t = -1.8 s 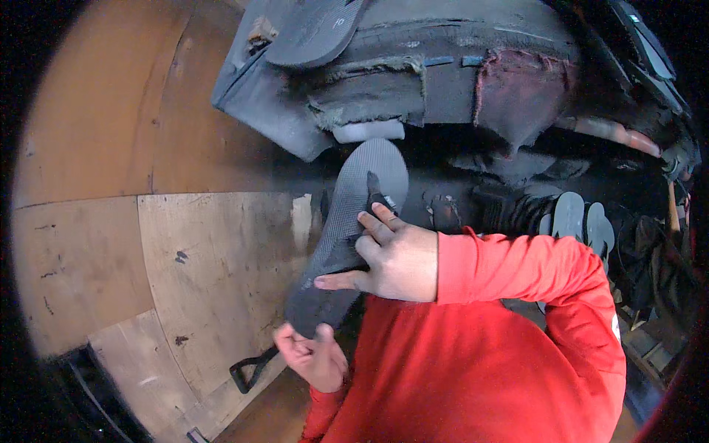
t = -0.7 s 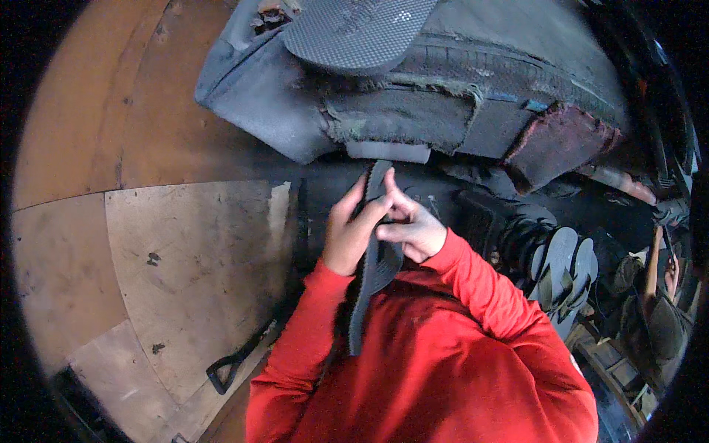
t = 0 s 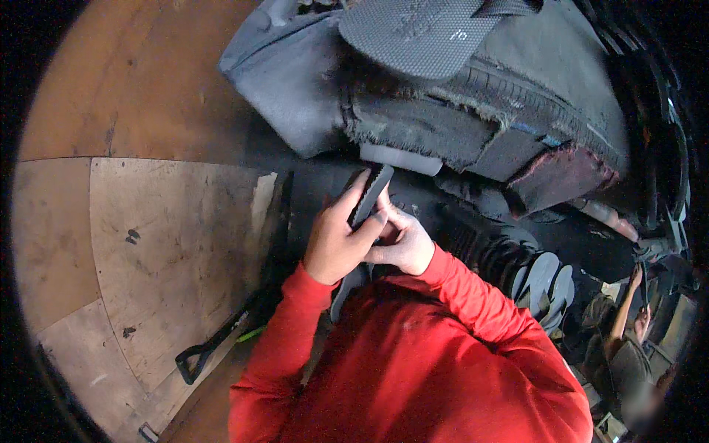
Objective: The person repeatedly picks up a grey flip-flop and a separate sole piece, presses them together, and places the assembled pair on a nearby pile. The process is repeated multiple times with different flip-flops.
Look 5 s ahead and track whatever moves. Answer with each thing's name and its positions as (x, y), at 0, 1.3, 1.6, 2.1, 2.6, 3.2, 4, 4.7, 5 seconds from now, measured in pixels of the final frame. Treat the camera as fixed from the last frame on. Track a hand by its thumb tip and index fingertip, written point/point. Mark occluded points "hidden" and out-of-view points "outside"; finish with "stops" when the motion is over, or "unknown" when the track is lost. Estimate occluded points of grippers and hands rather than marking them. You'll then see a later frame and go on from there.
grey flip-flop with black strap: (360, 227) (364, 266) (386, 241) (390, 204) (395, 213) (445, 194) (518, 152) (525, 163) (511, 160)
grey flip-flop with black strap: (432, 22) (432, 22) (432, 22) (432, 22) (432, 22) (432, 22) (436, 137) (455, 167) (517, 246)
left hand: (379, 213)/(368, 173) (384, 206)/(375, 176) (396, 200)/(397, 172) (399, 201)/(386, 174) (400, 185)/(396, 174) (315, 186)/(328, 135) (416, 257)/(373, 186) (328, 252)/(368, 183) (416, 281)/(435, 211)
right hand: (363, 257)/(379, 177) (377, 252)/(366, 192) (394, 227)/(391, 174) (382, 252)/(385, 196) (397, 237)/(394, 186) (485, 282)/(465, 245) (482, 256)/(471, 223) (494, 263)/(470, 231) (537, 258)/(476, 222)

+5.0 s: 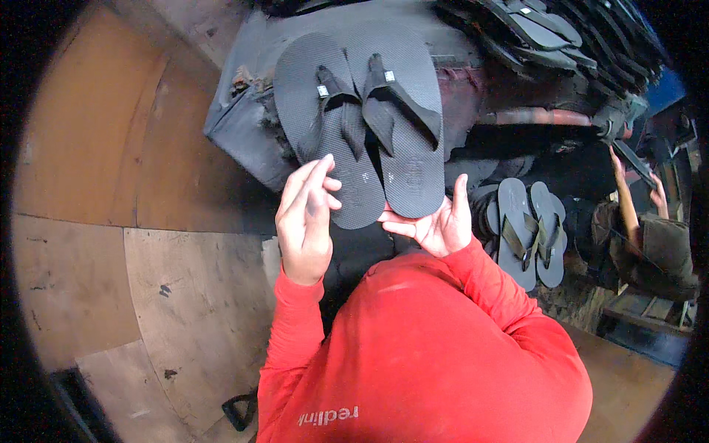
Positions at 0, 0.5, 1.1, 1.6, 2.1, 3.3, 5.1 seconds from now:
grey flip-flop with black strap: (401, 120) (392, 123) (545, 225) (536, 214) stops
grey flip-flop with black strap: (328, 127) (314, 91) (502, 256) (534, 255) (529, 254) (546, 243) (546, 243)
grey flip-flop with black strap: hidden hidden hidden hidden hidden (370, 222) (332, 205)
left hand: (318, 188)/(327, 158) (367, 119)/(347, 113) (515, 220)/(530, 227) (495, 201)/(491, 194) (486, 210)/(479, 212) (362, 208)/(360, 198) (333, 225)/(309, 209)
right hand: (466, 173)/(399, 173) (404, 204)/(387, 184) (540, 298)/(572, 301) (485, 268)/(511, 250) (487, 276)/(499, 249) (395, 224)/(391, 186) (362, 200)/(364, 183)

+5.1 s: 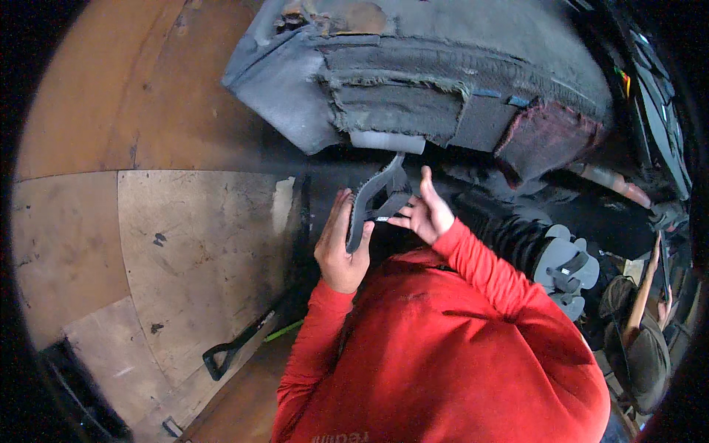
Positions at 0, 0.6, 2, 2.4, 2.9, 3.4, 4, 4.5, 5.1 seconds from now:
grey flip-flop with black strap: (377, 197) (400, 184) (384, 186) (370, 186) (359, 244) (370, 192) (362, 192) (379, 185) (371, 226)
left hand: (370, 221)/(347, 194) (402, 171)/(391, 158) (387, 191)/(372, 162) (364, 204)/(353, 169) (345, 313)/(319, 273) (388, 183)/(371, 162) (343, 202)/(337, 185) (376, 208)/(361, 173) (387, 209)/(379, 182)
right hand: (406, 188)/(412, 165) (411, 180)/(413, 180) (398, 173)/(398, 164) (390, 169)/(384, 158) (377, 227)/(389, 168) (382, 179)/(373, 175) (398, 171)/(424, 160) (398, 168)/(395, 152) (380, 242)/(388, 172)

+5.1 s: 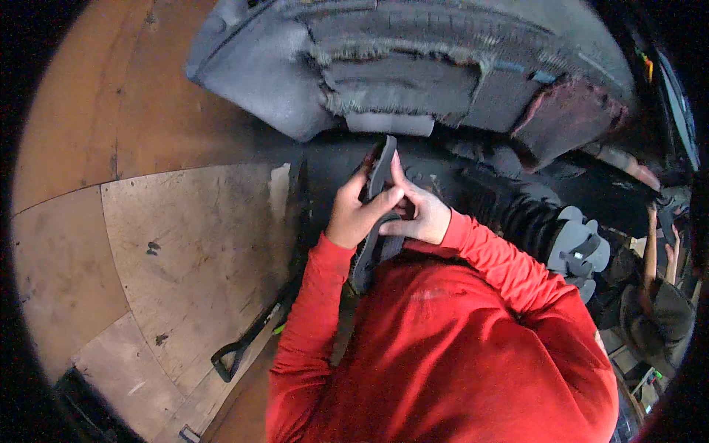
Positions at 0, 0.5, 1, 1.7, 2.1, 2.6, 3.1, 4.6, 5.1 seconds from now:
grey flip-flop with black strap: (374, 216) (388, 213) (393, 168) (370, 238) (381, 245) (403, 194) (394, 168) (390, 168) (401, 177)
left hand: (392, 197)/(380, 166) (401, 166)/(404, 150) (402, 169)/(381, 146) (383, 175)/(378, 157) (388, 176)/(387, 171) (407, 191)/(407, 160) (398, 174)/(379, 144) (397, 160)/(377, 143) (407, 149)/(398, 146)
right hand: (385, 232)/(389, 155) (394, 196)/(386, 152) (391, 183)/(386, 158) (376, 242)/(362, 166) (390, 216)/(373, 169) (406, 219)/(403, 152) (388, 197)/(385, 167) (385, 207)/(380, 173) (410, 204)/(399, 161)

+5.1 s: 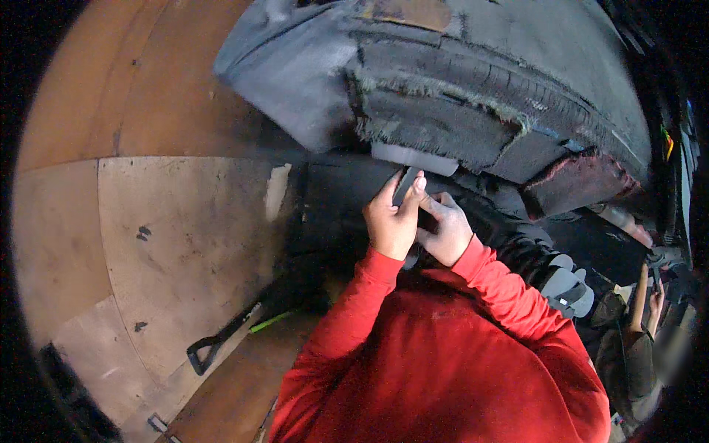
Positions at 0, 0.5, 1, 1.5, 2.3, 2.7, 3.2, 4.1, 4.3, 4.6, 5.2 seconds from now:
grey flip-flop with black strap: (408, 205) (405, 210) (399, 193) (394, 199) (377, 227) (410, 194) (380, 246) (400, 242) (402, 245) (399, 228) (399, 231)
left hand: (420, 179)/(410, 174) (393, 227)/(383, 200) (409, 190)/(399, 172) (400, 197)/(398, 179) (378, 273)/(355, 231) (421, 188)/(412, 171) (348, 313)/(334, 287) (421, 219)/(412, 163) (406, 251)/(398, 188) (399, 268)/(381, 205) (428, 200)/(422, 172)
right hand: (411, 232)/(408, 188) (428, 201)/(421, 191) (404, 186)/(394, 170) (414, 191)/(399, 182) (391, 205)/(394, 163) (421, 189)/(417, 172) (398, 241)/(409, 182) (417, 202)/(409, 177) (411, 226)/(414, 175) (396, 247)/(411, 178) (423, 180)/(408, 173)

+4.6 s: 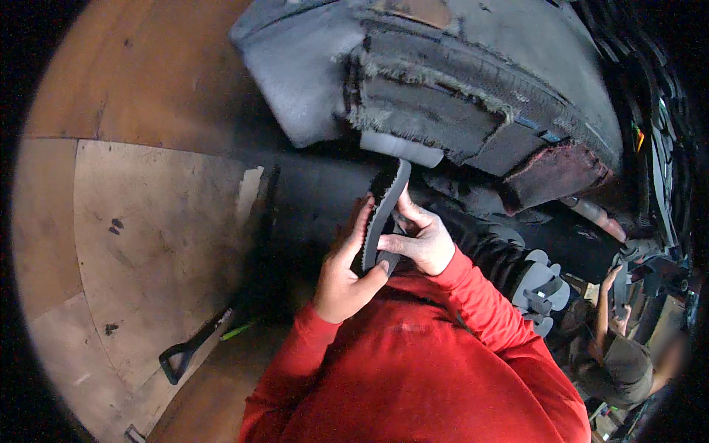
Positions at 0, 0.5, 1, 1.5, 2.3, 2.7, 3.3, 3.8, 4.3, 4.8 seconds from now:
grey flip-flop with black strap: (382, 221) (379, 226) (388, 236) (381, 192) (383, 226) (386, 201) (373, 200) (415, 206) (398, 199) (379, 194)
left hand: (383, 262)/(365, 198) (409, 195)/(401, 170) (391, 260)/(390, 207) (390, 205)/(370, 173) (406, 170)/(383, 181) (392, 204)/(382, 175) (386, 193)/(372, 174) (396, 197)/(387, 181) (389, 183)/(379, 171) (338, 219)/(333, 194)
right hand: (379, 241)/(393, 173) (403, 177)/(388, 171) (388, 230)/(409, 166) (368, 214)/(370, 192) (373, 234)/(379, 183) (380, 242)/(383, 195) (352, 251)/(374, 186) (405, 228)/(388, 197) (382, 233)/(378, 189) (369, 231)/(331, 209)

